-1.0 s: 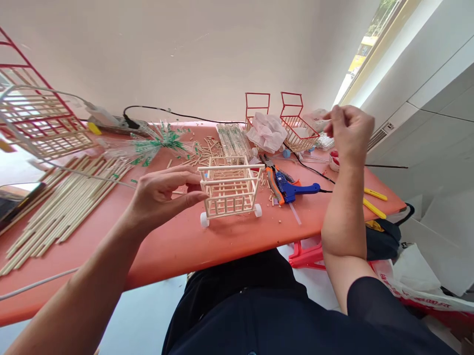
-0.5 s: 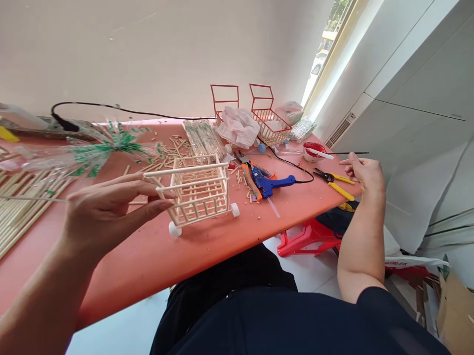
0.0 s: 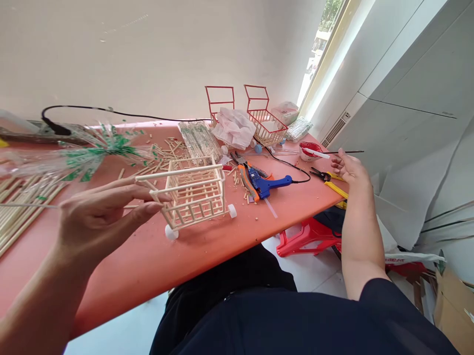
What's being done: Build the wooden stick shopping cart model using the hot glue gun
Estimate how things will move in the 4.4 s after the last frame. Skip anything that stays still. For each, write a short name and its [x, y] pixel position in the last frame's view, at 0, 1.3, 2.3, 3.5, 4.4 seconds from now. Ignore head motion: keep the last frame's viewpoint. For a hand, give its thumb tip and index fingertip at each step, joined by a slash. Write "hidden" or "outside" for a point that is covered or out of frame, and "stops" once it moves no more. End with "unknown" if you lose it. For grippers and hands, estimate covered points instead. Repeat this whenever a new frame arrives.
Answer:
thin dark paintbrush with red tip: [336, 152] [348, 142] [360, 131] hidden hidden
left hand: [161, 200]/[164, 203] [163, 202]/[161, 203] [166, 198]/[158, 204] [160, 202]/[151, 215] [166, 200]/[153, 214]
right hand: [335, 145]/[337, 156] [342, 142]/[335, 144] [357, 130]/[350, 130] [252, 120]/[244, 137] [273, 131]/[256, 148]

